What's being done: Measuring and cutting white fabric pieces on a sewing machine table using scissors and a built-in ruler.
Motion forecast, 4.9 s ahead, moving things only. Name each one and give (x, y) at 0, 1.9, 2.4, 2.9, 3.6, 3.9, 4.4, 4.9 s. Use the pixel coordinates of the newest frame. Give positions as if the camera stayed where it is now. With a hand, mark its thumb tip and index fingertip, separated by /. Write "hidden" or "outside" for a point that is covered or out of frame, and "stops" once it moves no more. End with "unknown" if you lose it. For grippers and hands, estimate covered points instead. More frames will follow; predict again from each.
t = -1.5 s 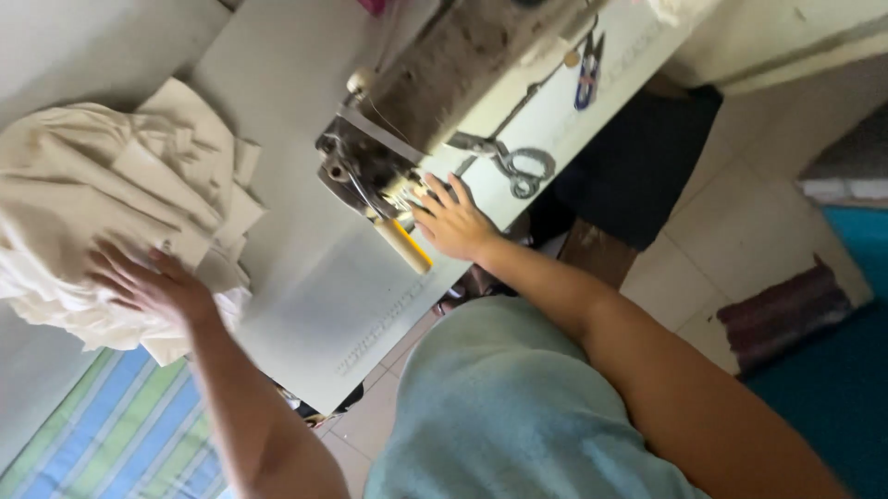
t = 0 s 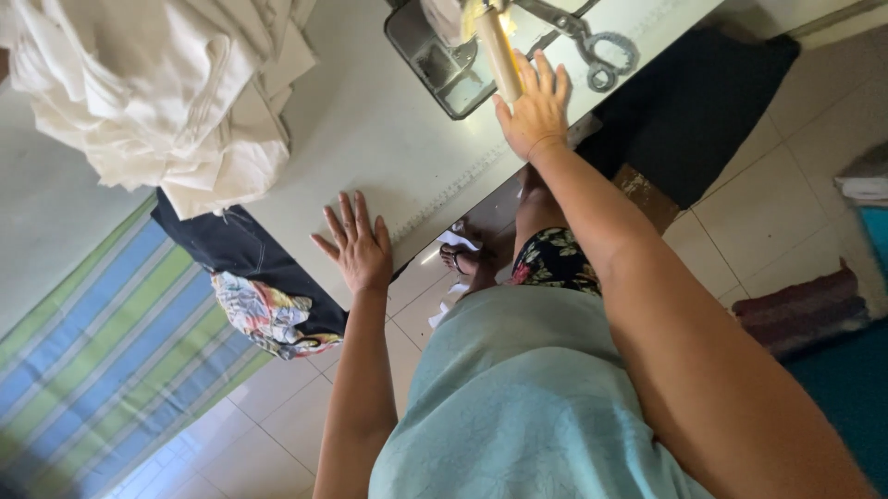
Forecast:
large metal scissors: (580, 37) outside stops
long white fabric strip: outside outside outside outside (455, 171) (374, 199) stops
right hand: (493, 93)/(519, 66) outside outside outside (438, 211)/(419, 196) (417, 177)/(397, 151) (511, 142)/(524, 136) (521, 145)/(518, 121)

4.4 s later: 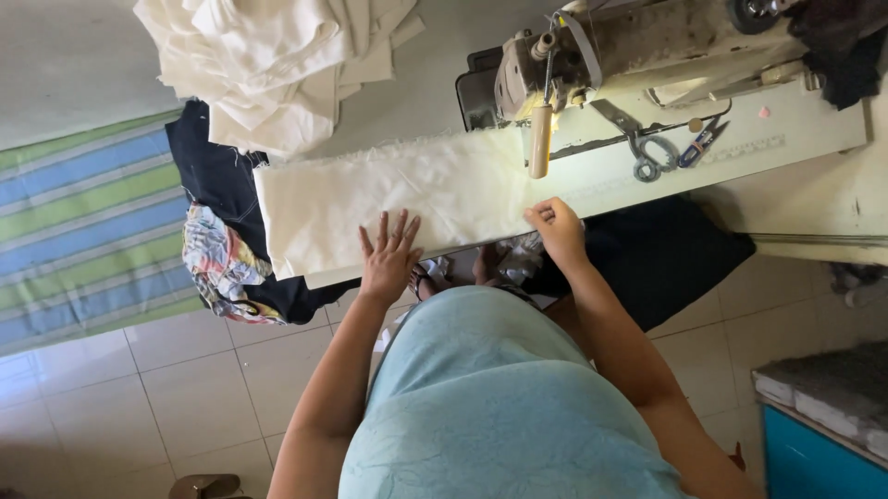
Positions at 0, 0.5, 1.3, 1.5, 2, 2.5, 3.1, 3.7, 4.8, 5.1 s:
long white fabric strip: (398, 204) (400, 206) (405, 204) (400, 204) (395, 202) (395, 191) (456, 216) (474, 212) (489, 196) (486, 196)
left hand: (423, 250)/(420, 218) (414, 247)/(415, 220) (394, 230)/(386, 199) (356, 230)/(340, 204) (415, 245)/(400, 207) (324, 214)/(312, 206) (296, 222)/(265, 205) (364, 205)/(349, 192) (315, 218)/(302, 208) (303, 238)/(301, 233)
right hand: (524, 211)/(535, 213) (530, 218)/(536, 198) (538, 202)/(543, 197) (533, 212)/(545, 209) (518, 216)/(534, 218) (468, 218)/(471, 181) (546, 204)/(562, 172) (533, 172)/(538, 159) (548, 165)/(559, 136) (551, 168)/(563, 138)

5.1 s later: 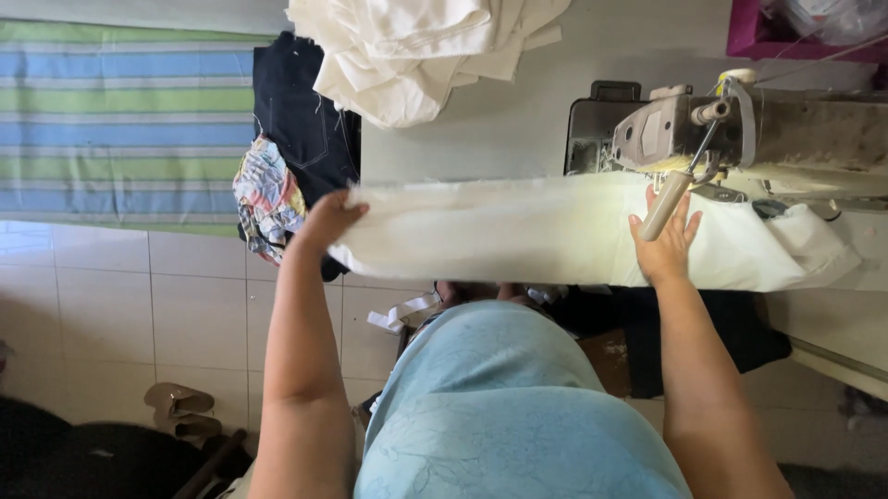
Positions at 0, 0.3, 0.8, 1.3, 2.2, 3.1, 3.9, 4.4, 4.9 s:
long white fabric strip: (569, 231) (572, 233) (569, 234) (543, 237) (507, 248) (548, 237) (571, 231) stops
left hand: (366, 210)/(365, 204) (368, 215)/(363, 212) (366, 219)/(347, 215) (308, 194)/(291, 188) (251, 205)/(229, 203) (294, 193)/(294, 188) (339, 227)/(333, 234) (352, 216)/(344, 219) (346, 210)/(344, 219)
right hand: (632, 218)/(653, 191) (631, 220)/(653, 193) (629, 217)/(648, 189) (577, 236)/(599, 205) (743, 269)/(756, 250) (685, 213)/(705, 188) (622, 207)/(638, 180) (576, 214)/(589, 186) (493, 206)/(487, 180)

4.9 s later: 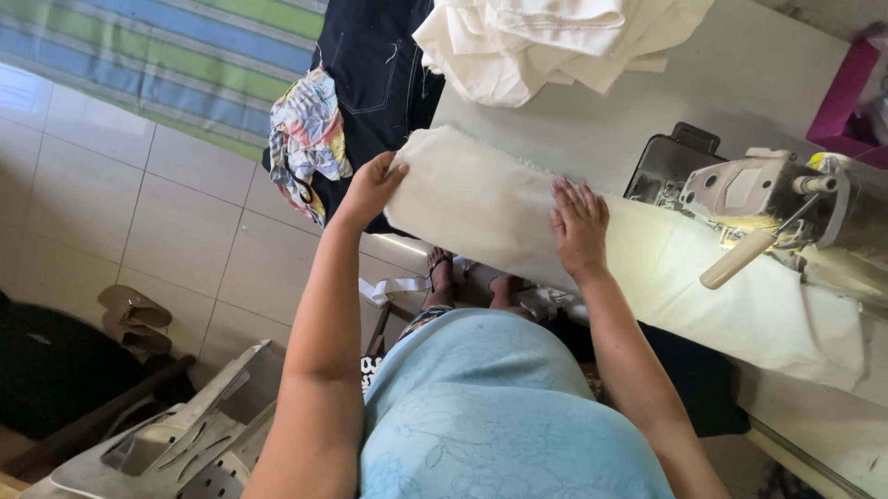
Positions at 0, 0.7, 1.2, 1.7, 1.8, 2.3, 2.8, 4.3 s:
left hand: (406, 168)/(399, 176) (404, 204)/(389, 192) (407, 206)/(395, 196) (409, 208)/(394, 192) (414, 204)/(397, 192) (405, 213)/(398, 204) (381, 161)/(367, 138) (424, 180)/(405, 167)
right hand: (550, 210)/(553, 183) (538, 199)/(549, 182) (529, 192)/(538, 192) (494, 219)/(492, 188) (506, 203)/(503, 170) (524, 216)/(524, 180) (521, 220)/(516, 187) (569, 214)/(569, 195)

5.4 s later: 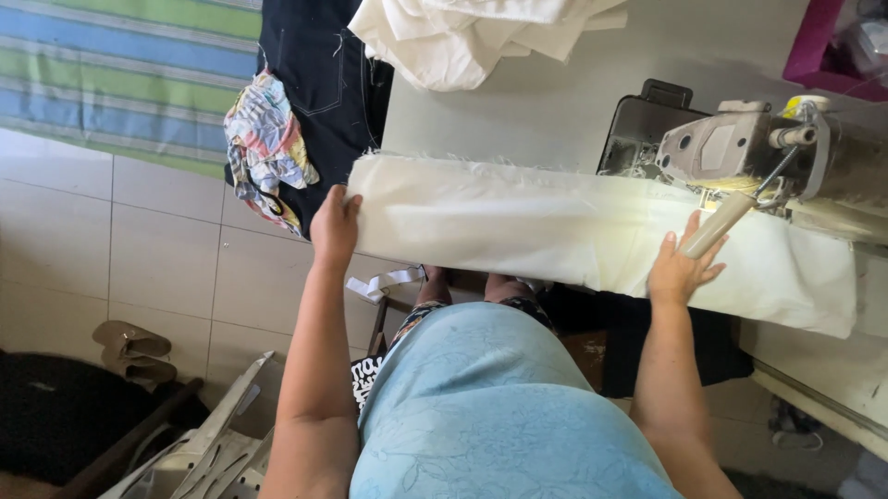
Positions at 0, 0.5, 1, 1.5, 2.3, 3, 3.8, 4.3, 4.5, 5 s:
long white fabric strip: (597, 231) (553, 234) (556, 220) (567, 240) (556, 230) (550, 238) (581, 229) (575, 210) (571, 215) (568, 222)
left hand: (356, 197)/(346, 196) (302, 188)/(283, 185) (312, 177)/(281, 167) (477, 210)/(488, 179) (455, 185)/(453, 171) (460, 188)/(451, 179) (526, 248)/(545, 216) (517, 214)/(531, 185) (512, 212)/(533, 187) (598, 247)/(606, 229)
right hand: (673, 234)/(699, 212) (620, 240)/(642, 217) (617, 236)/(643, 211) (581, 256)/(605, 228) (741, 270)/(749, 275) (732, 269)/(738, 281) (658, 233)/(679, 211) (599, 238)/(610, 207) (710, 278)/(754, 271) (691, 300)/(711, 306)

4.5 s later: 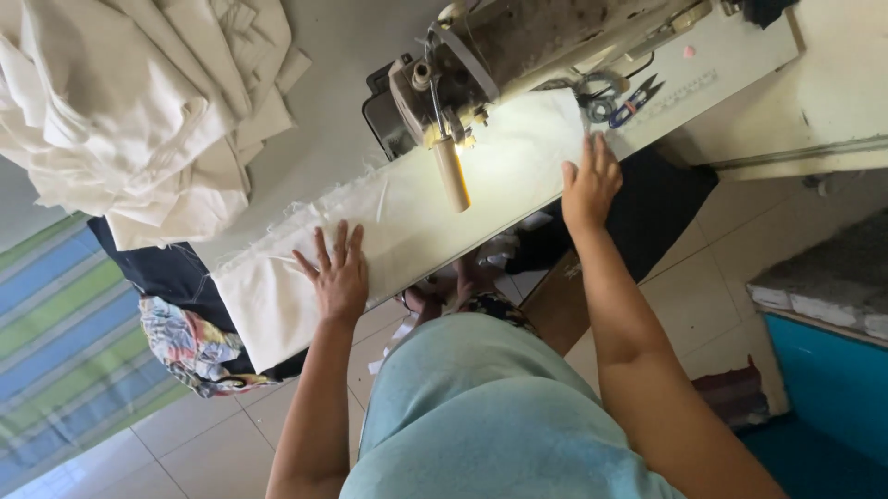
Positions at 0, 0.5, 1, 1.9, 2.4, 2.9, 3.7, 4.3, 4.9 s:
long white fabric strip: (409, 219) (405, 231) (347, 256) (311, 230) (304, 239) (304, 244) stops
left hand: (362, 258)/(360, 227) (435, 234)/(436, 212) (337, 283)/(320, 253) (276, 284)/(262, 265) (261, 299)/(250, 278) (264, 305)/(253, 284) (265, 313)/(255, 289) (255, 316)/(249, 290) (257, 317)/(233, 281)
right hand: (565, 166)/(587, 135) (554, 203)/(568, 196) (472, 263)/(452, 243) (423, 223)/(396, 211) (408, 236)/(411, 233) (409, 242)/(412, 236) (406, 240)/(405, 233) stops

